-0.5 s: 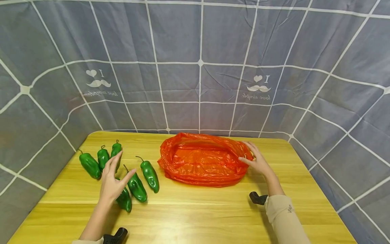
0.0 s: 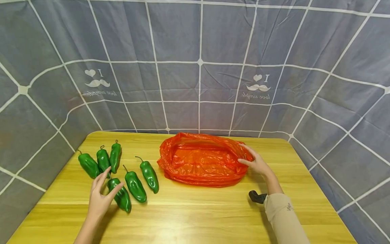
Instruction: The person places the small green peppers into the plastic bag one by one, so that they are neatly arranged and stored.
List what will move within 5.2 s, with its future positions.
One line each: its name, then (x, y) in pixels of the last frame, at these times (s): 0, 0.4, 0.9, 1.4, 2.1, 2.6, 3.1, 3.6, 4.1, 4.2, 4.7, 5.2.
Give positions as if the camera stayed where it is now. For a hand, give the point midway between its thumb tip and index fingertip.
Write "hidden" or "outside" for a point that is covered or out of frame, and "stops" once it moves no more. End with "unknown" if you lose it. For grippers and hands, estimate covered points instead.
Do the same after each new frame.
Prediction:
small green pepper: (120, 195) (120, 195) (120, 195) (120, 195) (124, 194) (123, 195) (123, 192) (135, 180) (157, 167) (163, 165) (186, 164) (199, 165)
left hand: (112, 175) (107, 182) (112, 186) (120, 187) (122, 187) (122, 187) (122, 185) (134, 172) (158, 161) (163, 160) (187, 157) (201, 159)

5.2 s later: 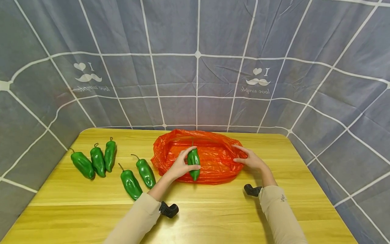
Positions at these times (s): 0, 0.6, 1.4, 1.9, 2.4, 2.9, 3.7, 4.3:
small green pepper: (194, 163) (204, 162) (212, 160) (218, 160) (220, 159) (222, 159) stops
left hand: (196, 156) (207, 157) (216, 155) (220, 154) stops

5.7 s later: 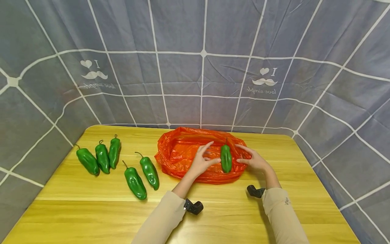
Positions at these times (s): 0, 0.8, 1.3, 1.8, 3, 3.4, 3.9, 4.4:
left hand: (215, 151) (193, 156) (176, 161) (160, 164) (125, 177) (126, 178) (133, 180) (135, 180)

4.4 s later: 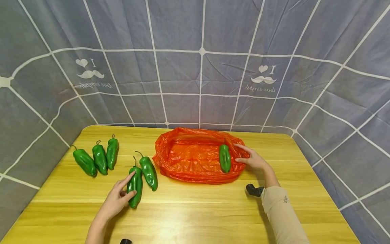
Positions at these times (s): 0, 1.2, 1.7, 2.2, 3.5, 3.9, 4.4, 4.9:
small green pepper: (135, 186) (131, 181) (140, 174) (159, 169) (195, 160) (200, 159) (207, 160) (208, 158)
left hand: (133, 181) (128, 178) (138, 172) (156, 166) (194, 157) (199, 155) (206, 157) (209, 155)

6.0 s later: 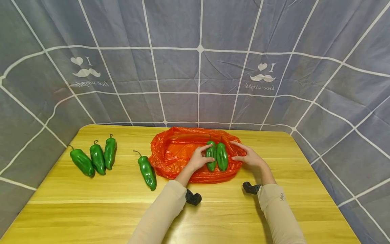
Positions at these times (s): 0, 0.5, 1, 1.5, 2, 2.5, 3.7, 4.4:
left hand: (211, 152) (212, 152) (212, 153) (212, 152) (209, 150) (203, 153) (162, 154) (147, 160)

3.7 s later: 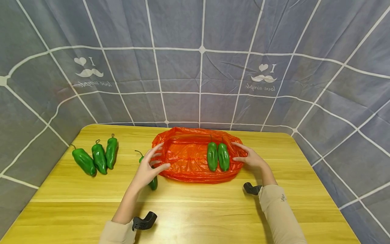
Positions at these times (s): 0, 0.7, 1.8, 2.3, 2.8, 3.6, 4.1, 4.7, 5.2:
small green pepper: (151, 176) (151, 176) (151, 176) (149, 171) (146, 172) (144, 170) (142, 167) (148, 160) (166, 158)
left hand: (164, 154) (148, 159) (144, 165) (148, 167) (145, 168) (140, 166) (139, 163) (146, 158) (165, 157)

